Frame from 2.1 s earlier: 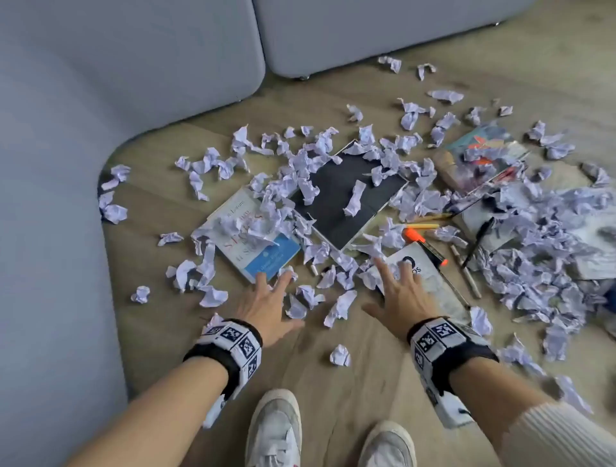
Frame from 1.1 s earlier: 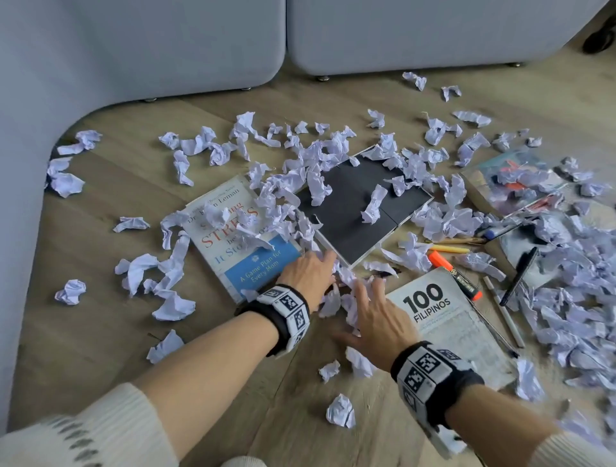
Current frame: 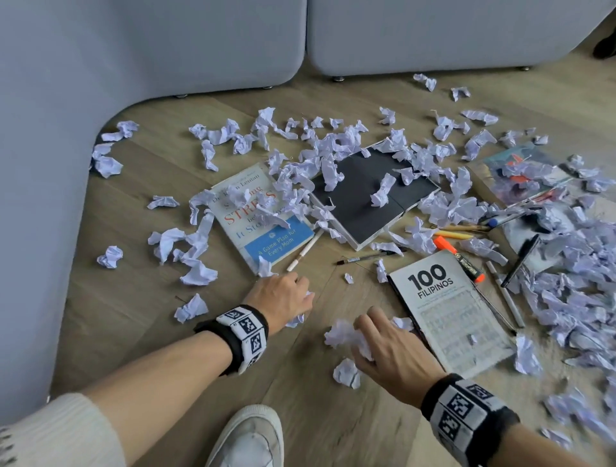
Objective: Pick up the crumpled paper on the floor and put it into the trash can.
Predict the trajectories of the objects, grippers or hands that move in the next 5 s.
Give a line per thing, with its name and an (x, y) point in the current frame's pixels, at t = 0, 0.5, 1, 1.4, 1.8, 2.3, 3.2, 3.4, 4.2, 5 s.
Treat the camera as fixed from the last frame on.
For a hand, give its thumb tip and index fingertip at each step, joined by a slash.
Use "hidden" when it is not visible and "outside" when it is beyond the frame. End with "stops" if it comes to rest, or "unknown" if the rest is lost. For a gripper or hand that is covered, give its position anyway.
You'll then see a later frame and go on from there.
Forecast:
handful of crumpled paper: (296, 313) (179, 309) (192, 280) (207, 280) (206, 289) (421, 166) hidden hidden hidden hidden
handful of crumpled paper: (346, 337) (295, 319) (240, 299) (263, 258) (265, 243) (477, 222) hidden hidden outside hidden
left hand: (314, 290)/(298, 288) (169, 284)/(156, 288) (229, 299)/(199, 257) (198, 303)/(210, 278) (196, 287)/(201, 278) (423, 181)/(407, 186) unknown
right hand: (351, 354)/(359, 334) (295, 323)/(303, 318) (241, 316)/(242, 293) (266, 262)/(271, 255) (267, 245)/(273, 235) (455, 232)/(478, 230) unknown

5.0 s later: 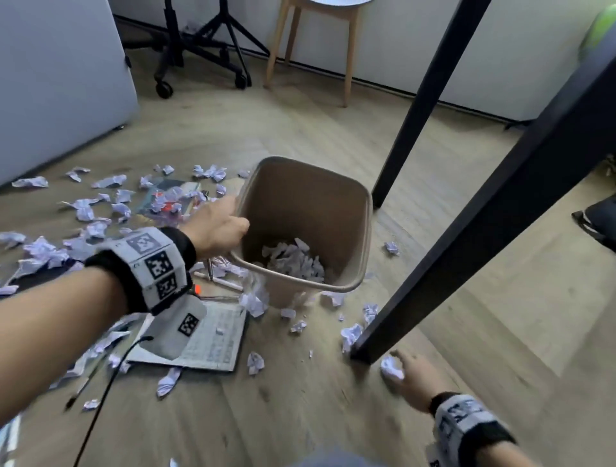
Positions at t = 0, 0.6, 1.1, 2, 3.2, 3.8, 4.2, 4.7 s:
beige trash can: (303, 231) (247, 197) (216, 193) (178, 172) (217, 177) (227, 180) (224, 181) (201, 181)
few crumpled paper scraps: (391, 367) (322, 291) (249, 303) hidden hidden hidden hidden hidden
bunch of crumpled paper scraps: hidden hidden hidden hidden hidden hidden (313, 278) (282, 303)
left hand: (244, 226)/(240, 225) (189, 192)/(190, 194) (162, 190)/(155, 194) (135, 161)/(139, 162) (171, 164)/(166, 170) (178, 171)/(173, 176) (175, 171)/(171, 177) (142, 172)/(138, 176)
right hand: (387, 370)/(391, 357) (317, 301)/(324, 293) (241, 310)/(249, 292) (259, 149)/(262, 155) (334, 281)/(340, 285) unknown

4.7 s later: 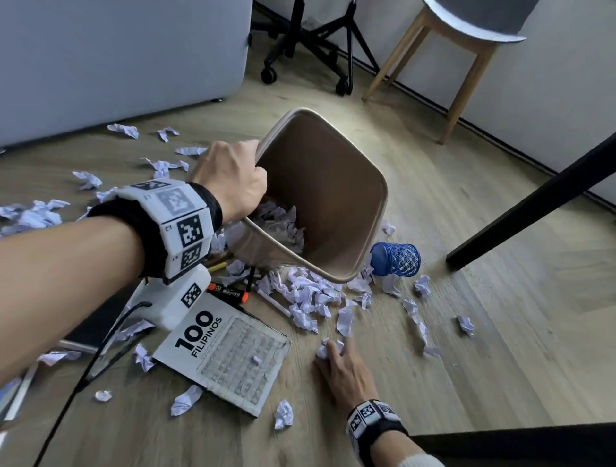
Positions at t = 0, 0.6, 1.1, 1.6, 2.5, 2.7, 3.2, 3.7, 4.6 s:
beige trash can: (313, 197) (265, 180) (153, 198) (137, 171) outside outside outside stops
bunch of crumpled paper scraps: (329, 349) (299, 281) (300, 250) (112, 222) hidden hidden hidden hidden hidden
large wad of crumpled paper: hidden hidden hidden hidden hidden hidden (189, 406) (234, 371) (292, 325)
left hand: (251, 166)/(246, 170) (183, 126)/(175, 130) outside outside unknown
right hand: (316, 368)/(327, 352) (276, 286)/(304, 269) (292, 253)/(298, 256) (106, 261)/(43, 182) (105, 459)/(96, 406) (152, 436)/(137, 418) (186, 420)/(183, 417) (282, 382)/(279, 379) (299, 333)/(301, 334)

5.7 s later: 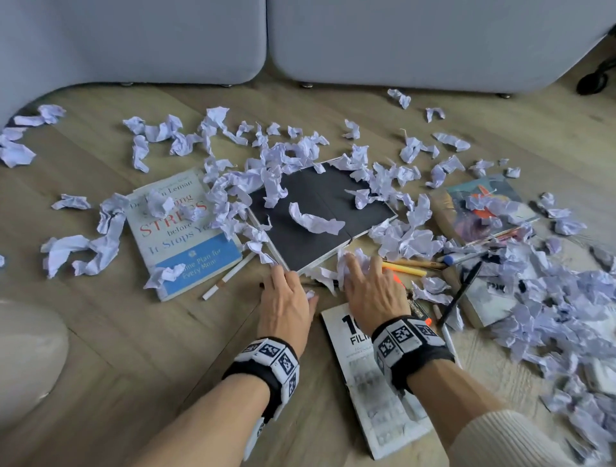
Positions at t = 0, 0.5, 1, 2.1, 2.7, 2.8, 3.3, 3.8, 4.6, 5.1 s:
large wad of crumpled paper: (354, 262) (351, 269) (381, 236) (240, 172) (232, 224) (232, 221) (8, 85) outside hidden hidden
small wad of crumpled paper: hidden hidden hidden hidden hidden hidden hidden hidden (209, 246) (240, 244)
left hand: (317, 295)/(296, 287) (338, 271)/(321, 262) (297, 233)/(281, 248) (188, 190)/(183, 203) (179, 222)/(177, 211) (180, 222)/(181, 215) outside outside unknown
right hand: (349, 274)/(351, 258) (357, 268)/(367, 283) (379, 231)/(389, 246) (249, 181)/(252, 164) (231, 213)/(219, 203) (234, 218)/(226, 208) outside unknown

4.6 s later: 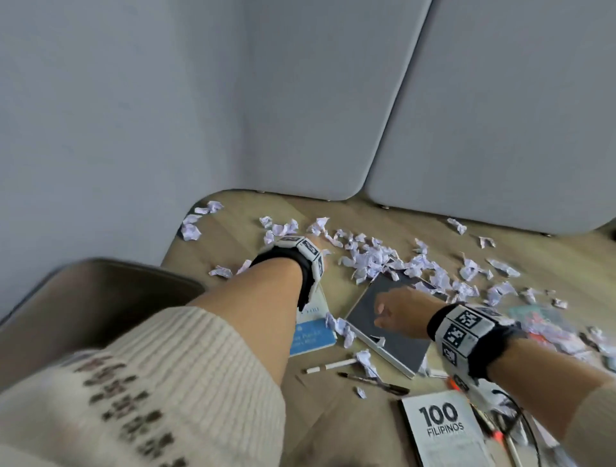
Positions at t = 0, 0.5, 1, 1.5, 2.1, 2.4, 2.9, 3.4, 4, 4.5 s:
small wad of crumpled paper: (342, 329) (343, 327) (380, 308) (373, 335) (362, 326) (360, 336) (359, 351) (336, 346) (337, 325) (262, 271)
clump of crumpled paper: hidden (231, 312) (231, 312) (231, 312) (231, 312) (231, 312) (231, 312) (231, 312) (217, 308) (240, 302)
right hand: (375, 319)/(377, 312) (364, 338)/(357, 334) (382, 313)/(384, 318) (373, 335)/(377, 339) (359, 328)/(353, 328) (341, 340)/(353, 341) (356, 352)/(361, 355) (346, 356)/(340, 347) (339, 329)/(338, 331) (248, 281)/(255, 268)

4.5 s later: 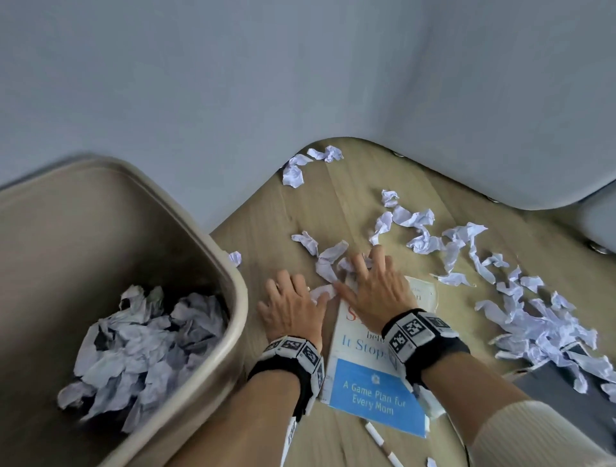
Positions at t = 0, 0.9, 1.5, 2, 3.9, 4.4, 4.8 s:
small wad of crumpled paper: (358, 268) (304, 268) (408, 277) (160, 116) hidden hidden hidden
clump of crumpled paper: (313, 292) (252, 266) (281, 333) outside hidden hidden hidden
pile of crumpled paper: hidden hidden hidden hidden (538, 327) (538, 327) (520, 304)
left hand: (333, 300)/(307, 297) (257, 279)/(240, 265) (327, 312)/(316, 302) outside (421, 297)/(416, 300) (462, 211)/(437, 226) (476, 238)/(408, 207)
right hand: (335, 275)/(350, 257) (306, 264)/(305, 258) (400, 259)/(416, 272) (117, 94)/(208, 137) outside outside (497, 334)/(546, 278)

